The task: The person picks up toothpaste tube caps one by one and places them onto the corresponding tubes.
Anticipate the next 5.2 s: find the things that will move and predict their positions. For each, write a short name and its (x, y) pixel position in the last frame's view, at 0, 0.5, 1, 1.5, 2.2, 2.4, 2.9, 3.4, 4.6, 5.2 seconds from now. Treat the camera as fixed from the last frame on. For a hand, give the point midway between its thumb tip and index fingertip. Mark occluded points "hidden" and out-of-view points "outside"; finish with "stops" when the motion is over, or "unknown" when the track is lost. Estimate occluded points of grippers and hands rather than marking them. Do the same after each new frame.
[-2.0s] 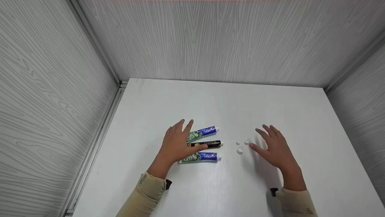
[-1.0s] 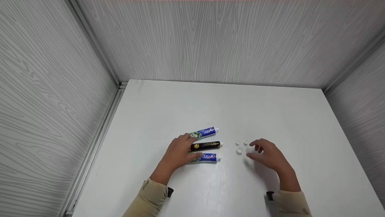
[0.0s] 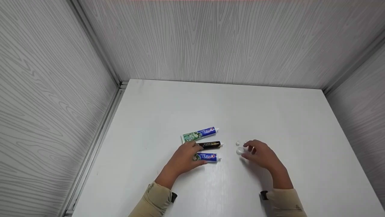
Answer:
black toothpaste tube: (204, 145) (204, 145) (204, 145) (204, 145) (205, 145) (206, 145) (207, 145) (211, 143) (214, 145) (215, 145)
left hand: (202, 153) (203, 153) (202, 144) (203, 142) (206, 144) (206, 144) (208, 143) (212, 141) (216, 144) (217, 145)
right hand: (240, 148) (239, 147) (238, 148) (237, 149) (236, 149) (237, 149) (238, 148) (238, 144) (235, 144) (232, 144)

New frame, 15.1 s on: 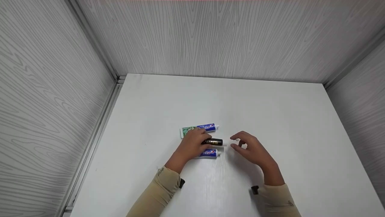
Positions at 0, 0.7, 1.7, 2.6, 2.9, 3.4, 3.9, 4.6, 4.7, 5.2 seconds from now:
left hand: (209, 139) (208, 139) (209, 140) (210, 149) (210, 150) (208, 150) (208, 149) (211, 149) (212, 149) (215, 147)
right hand: (228, 140) (229, 140) (234, 138) (241, 135) (243, 134) (243, 136) (243, 137) (241, 137) (241, 137) (236, 137)

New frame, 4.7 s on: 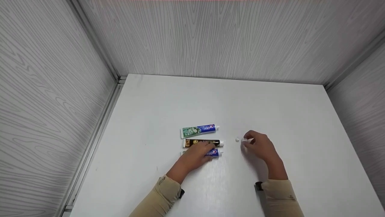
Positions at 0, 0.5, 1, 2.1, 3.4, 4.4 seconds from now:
blue and green toothpaste tube: (206, 153) (209, 151) (210, 150) (213, 149) stops
small white cap: (244, 140) (239, 140) (237, 145) (232, 148) stops
left hand: (212, 149) (215, 147) (216, 146) (220, 146) stops
right hand: (241, 138) (236, 137) (234, 144) (229, 147) stops

